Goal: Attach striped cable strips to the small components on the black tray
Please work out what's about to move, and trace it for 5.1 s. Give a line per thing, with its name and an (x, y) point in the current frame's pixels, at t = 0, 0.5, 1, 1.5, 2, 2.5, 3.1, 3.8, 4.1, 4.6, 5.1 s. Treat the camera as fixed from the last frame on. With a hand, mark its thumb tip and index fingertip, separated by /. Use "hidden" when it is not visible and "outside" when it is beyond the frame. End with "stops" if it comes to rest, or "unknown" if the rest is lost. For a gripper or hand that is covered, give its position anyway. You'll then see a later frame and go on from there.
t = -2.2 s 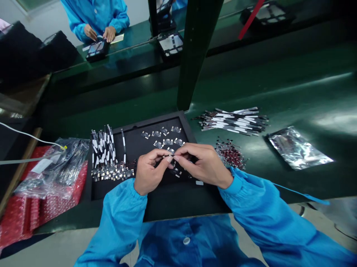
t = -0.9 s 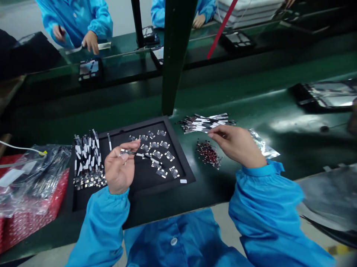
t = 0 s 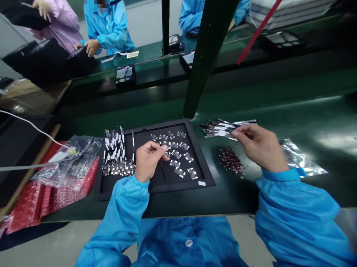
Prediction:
small circuit board: (165, 151) (158, 144) (171, 152) (175, 154) (176, 155) (174, 152) (174, 153) (175, 153) (176, 154) (176, 159) (177, 159)
black and white striped cable strip: (163, 171) (166, 150) (169, 133) (169, 133) (170, 134) (171, 136) (171, 137) (171, 138) (172, 138) (174, 143) (175, 143)
tiny part with red wires: (233, 134) (208, 135) (193, 144) (182, 153) (180, 155) (182, 152) (179, 156) (180, 156) (179, 157) (179, 162) (180, 163)
left hand: (168, 146)/(161, 150) (161, 147)/(156, 146) (172, 151)/(170, 150) (171, 149)/(174, 154) (175, 152)/(176, 155) (177, 154)/(167, 150) (177, 153)/(171, 151) (179, 155)/(172, 153) (179, 156)/(174, 154) (181, 161)/(177, 159) (181, 161)/(178, 160)
right hand: (232, 134)/(233, 134) (210, 133)/(207, 133) (197, 139)/(196, 140) (186, 157)/(184, 156) (180, 158)/(179, 152) (185, 153)/(184, 155) (184, 156)/(183, 159) (182, 155)/(182, 159) (181, 157)/(181, 159) (180, 161)/(178, 162) (181, 162)/(178, 163)

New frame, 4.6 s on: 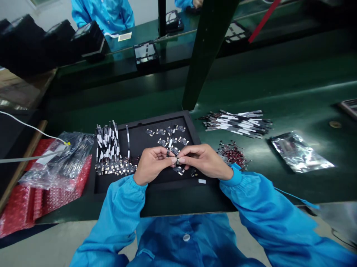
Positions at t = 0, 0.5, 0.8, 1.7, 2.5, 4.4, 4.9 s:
small circuit board: (174, 157) (175, 157) (175, 158) (130, 168) hidden hidden hidden
black and white striped cable strip: (171, 139) (172, 140) (172, 140) (124, 142) hidden hidden hidden
left hand: (179, 160)/(175, 157) (179, 160)/(176, 158) (181, 161)/(176, 159) (129, 162)/(122, 152) (162, 152)/(164, 148) (169, 147)/(166, 145) (170, 148)/(167, 145)
right hand: (178, 160)/(176, 161) (179, 161)/(176, 161) (179, 161)/(177, 162) (180, 153)/(176, 149) (219, 123)/(216, 122) unknown

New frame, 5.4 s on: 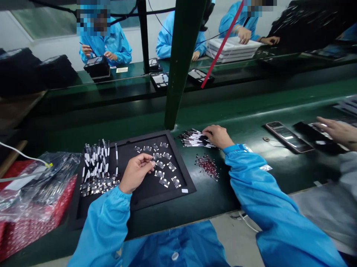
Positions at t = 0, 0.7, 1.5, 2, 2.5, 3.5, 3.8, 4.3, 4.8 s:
black and white striped cable strip: hidden (202, 150) (175, 165) (175, 165) (176, 166) (175, 166) (175, 166) (176, 166) (166, 135)
left hand: (156, 162)/(153, 160) (159, 164)/(156, 160) (159, 164)/(158, 160) (161, 164)/(160, 163) (160, 164)/(160, 163) (161, 164)/(160, 164) (161, 165)/(161, 165) (161, 164)/(160, 164) (157, 160)/(154, 158)
right hand: (205, 133)/(203, 134) (196, 151)/(192, 150) (171, 164)/(166, 164) (171, 165)/(166, 165) (171, 166)/(166, 165) (172, 169)/(167, 166) (172, 169)/(167, 166) (172, 168)/(167, 166) (202, 142)/(200, 137)

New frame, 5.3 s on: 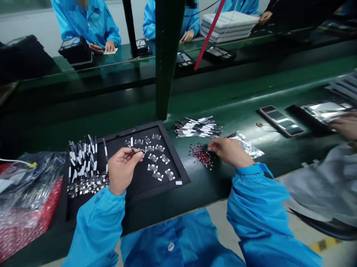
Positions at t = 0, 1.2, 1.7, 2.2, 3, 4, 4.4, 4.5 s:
small circuit board: (138, 152) (139, 155) (141, 154) (151, 156) (154, 161) (149, 159) stops
black and white striped cable strip: (132, 143) (133, 140) (133, 140) (138, 142) (148, 147) stops
tiny part with red wires: (209, 148) (189, 147) (160, 153) (158, 155) (157, 159) (154, 161) stops
left hand: (143, 153)/(137, 151) (145, 155)/(138, 150) (145, 157)/(131, 149) (152, 161)/(152, 157) (157, 166)/(159, 166) (152, 160)/(142, 150) (153, 162)/(144, 150) (154, 163)/(145, 150)
right hand: (210, 148)/(209, 150) (191, 145)/(189, 145) (163, 152)/(162, 148) (161, 156)/(159, 153) (157, 159)/(156, 158) (155, 162)/(156, 168) stops

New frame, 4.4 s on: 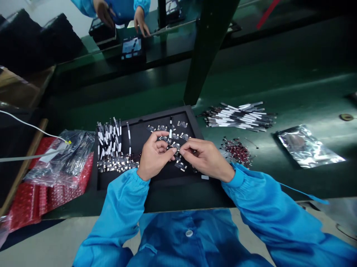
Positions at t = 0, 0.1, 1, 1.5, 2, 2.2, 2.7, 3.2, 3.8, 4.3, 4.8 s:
small circuit board: (175, 148) (175, 148) (176, 151) (154, 147) (119, 162) (109, 159) (119, 163) hidden hidden hidden hidden
small circuit board: hidden hidden hidden hidden hidden hidden hidden (152, 132) (172, 140) stops
left hand: (178, 150)/(169, 135) (179, 150)/(169, 136) (180, 153)/(171, 134) (159, 151)/(156, 138) (123, 162)/(117, 154) (115, 159)/(106, 154) (123, 159)/(123, 155) (152, 130)/(151, 128) (171, 136)/(170, 136) stops
right hand: (182, 151)/(182, 157) (182, 152)/(183, 158) (179, 156)/(180, 156) (185, 146)/(182, 141) (195, 137)/(194, 139) (197, 136)/(197, 138) (198, 135)/(197, 137) (199, 133)/(196, 134) (233, 119)/(228, 118) (236, 116)/(231, 119) (242, 114)/(235, 116)

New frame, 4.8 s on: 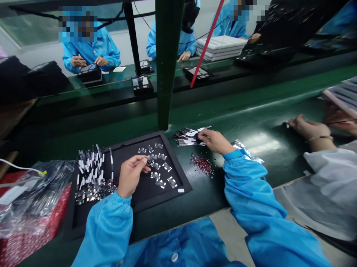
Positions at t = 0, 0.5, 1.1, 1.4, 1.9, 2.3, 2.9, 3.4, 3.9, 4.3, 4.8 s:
small circuit board: (150, 162) (148, 158) (146, 154) (146, 155) (149, 159) (150, 164) (153, 165) (151, 161) (153, 162) (155, 166) (155, 167)
black and white striped cable strip: (201, 132) (202, 126) (222, 118) (204, 125) (183, 150) (166, 158) (163, 162) (165, 163) (166, 165) stops
left hand: (147, 158)/(148, 158) (148, 157)/(145, 154) (147, 155)/(143, 151) (149, 156)/(143, 146) (148, 159)/(147, 155) (147, 162)/(150, 161) (154, 163)/(154, 166) (151, 162)/(146, 157) (154, 163)/(151, 159) (159, 166)/(155, 162) (158, 166)/(157, 164)
right hand: (201, 137)/(198, 138) (200, 132)/(196, 134) (226, 114)/(219, 113) (210, 125)/(205, 126) (179, 146)/(176, 146) (171, 161)/(163, 160) (162, 167)/(157, 163) (161, 164)/(159, 165) (159, 165)/(159, 168) stops

